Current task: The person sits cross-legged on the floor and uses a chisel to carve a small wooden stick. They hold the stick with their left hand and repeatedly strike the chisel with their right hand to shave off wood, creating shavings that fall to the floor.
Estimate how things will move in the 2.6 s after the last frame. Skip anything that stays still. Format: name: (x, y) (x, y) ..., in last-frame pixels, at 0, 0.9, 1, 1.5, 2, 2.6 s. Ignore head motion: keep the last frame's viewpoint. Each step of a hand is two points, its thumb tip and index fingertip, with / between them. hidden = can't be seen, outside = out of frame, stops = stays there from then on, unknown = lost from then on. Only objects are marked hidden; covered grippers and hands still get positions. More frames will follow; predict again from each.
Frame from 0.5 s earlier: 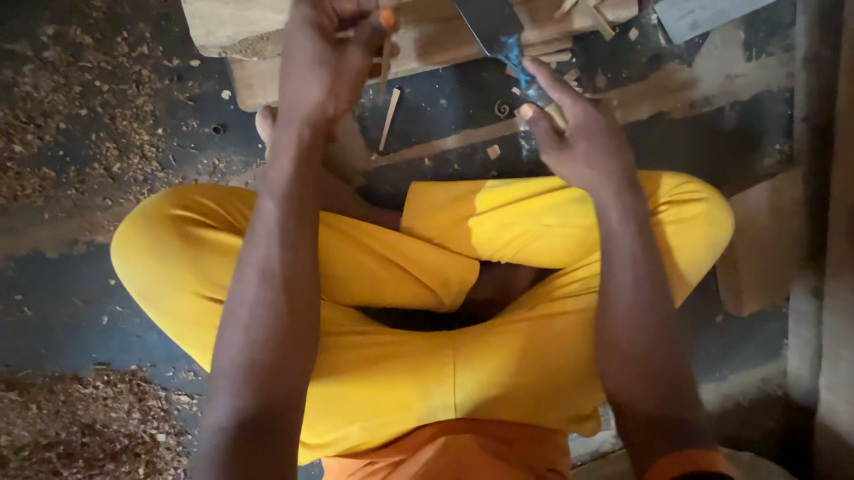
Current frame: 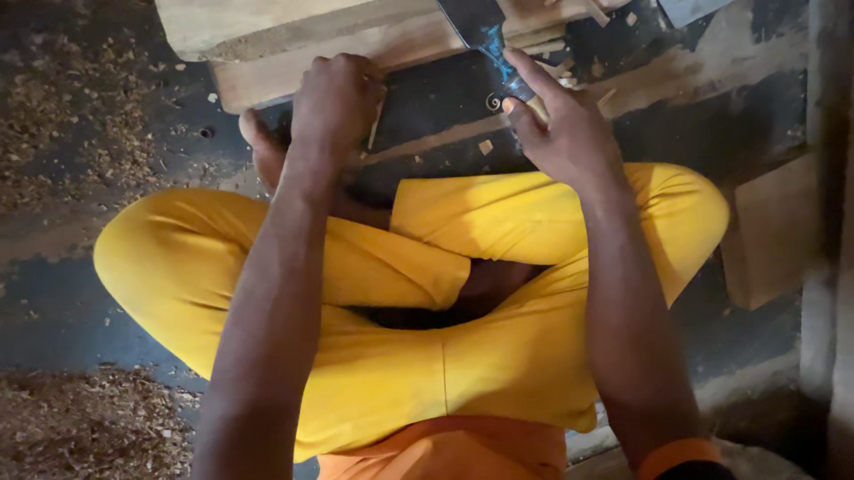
wide chisel with blue-wrapped handle: (492, 45) (535, 26) (537, 22) (528, 24) (529, 23) (526, 15)
small wooden stick: (359, 72) (355, 99) stops
left hand: (375, 84)/(376, 79) (507, 117)/(507, 110) (489, 128)/(490, 124) outside outside outside
right hand: (509, 106)/(514, 45) (556, 88)/(562, 38) (555, 86)/(560, 35) (545, 89)/(552, 33) stops

